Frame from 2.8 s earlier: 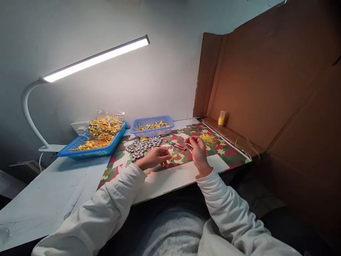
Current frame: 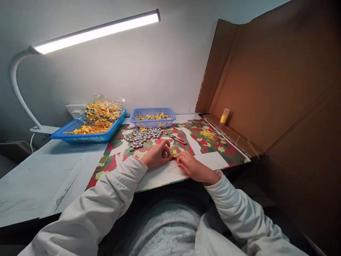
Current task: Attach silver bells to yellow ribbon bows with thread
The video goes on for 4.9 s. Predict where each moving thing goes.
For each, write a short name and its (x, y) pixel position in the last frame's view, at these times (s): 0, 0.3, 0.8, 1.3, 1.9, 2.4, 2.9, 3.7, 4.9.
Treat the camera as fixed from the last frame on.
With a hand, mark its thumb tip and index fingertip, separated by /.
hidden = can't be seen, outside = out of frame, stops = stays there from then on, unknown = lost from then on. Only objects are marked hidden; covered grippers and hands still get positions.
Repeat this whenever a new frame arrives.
yellow ribbon bow: (174, 154) (174, 155) (173, 159) (170, 158) (163, 150) (168, 156) (168, 152) (167, 146) (168, 146)
left hand: (172, 159)/(170, 150) (172, 158)/(172, 148) (168, 157)/(168, 161) (166, 155)/(166, 158) (164, 149)/(160, 149) (163, 154)/(165, 154) (165, 151)/(167, 150) (166, 145)/(165, 143) (164, 147)/(164, 150)
right hand: (178, 164)/(177, 168) (194, 141)/(195, 146) (195, 135)/(195, 131) (189, 140)/(191, 140) (190, 138)/(191, 136) (172, 152)/(181, 157) (166, 152)/(175, 149) (168, 144)/(176, 145) (170, 140)/(177, 144)

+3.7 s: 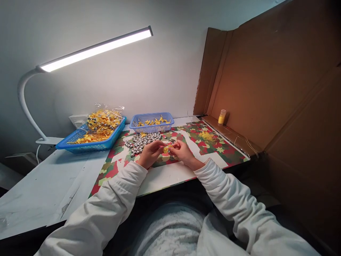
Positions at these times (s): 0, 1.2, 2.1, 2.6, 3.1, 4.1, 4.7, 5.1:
left hand: (165, 148)/(164, 146) (163, 151)/(164, 153) (162, 151)/(162, 153) (162, 151)/(161, 153) (163, 151)/(162, 153) (163, 150)/(162, 154) (164, 151)/(164, 154) (162, 148)/(162, 150)
right hand: (166, 148)/(175, 148) (169, 144)/(176, 147) (169, 151)/(173, 154) (169, 154)/(171, 157) (169, 154)/(169, 157) (167, 154)/(166, 155) (167, 152)/(166, 153) (168, 152)/(169, 157)

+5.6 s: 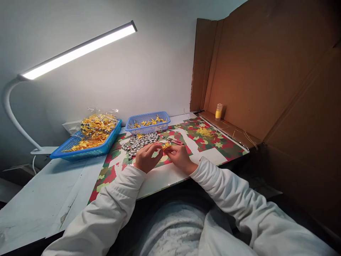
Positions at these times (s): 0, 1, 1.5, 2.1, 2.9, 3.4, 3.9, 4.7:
right hand: (164, 152)/(161, 153) (163, 152)/(161, 153) (164, 152)/(163, 155) (165, 151)/(164, 156) (166, 152)/(167, 159) (167, 153)/(170, 159) (168, 152)/(172, 157) (168, 152)/(171, 156)

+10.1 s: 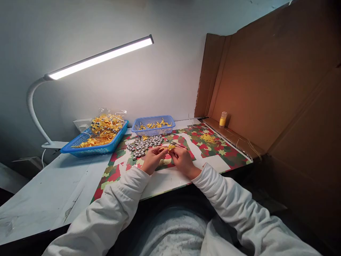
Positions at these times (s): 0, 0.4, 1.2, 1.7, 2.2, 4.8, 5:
yellow ribbon bow: (170, 147) (171, 149) (169, 152) (170, 152) (168, 151) (168, 155) (168, 155)
right hand: (170, 152)/(170, 158) (171, 150)/(172, 154) (169, 150)/(169, 152) (175, 144)/(175, 145) (173, 147)/(173, 149) (171, 135)/(171, 136) (171, 135)/(171, 136)

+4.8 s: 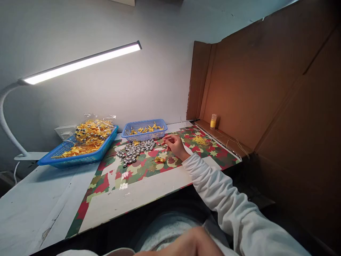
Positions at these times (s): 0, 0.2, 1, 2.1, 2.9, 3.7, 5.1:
right hand: (163, 139)/(164, 140) (163, 139)/(163, 140) (159, 145)/(159, 146) (158, 147)/(160, 148) (159, 150)/(161, 150) (160, 146)/(160, 148) (159, 148)/(160, 146)

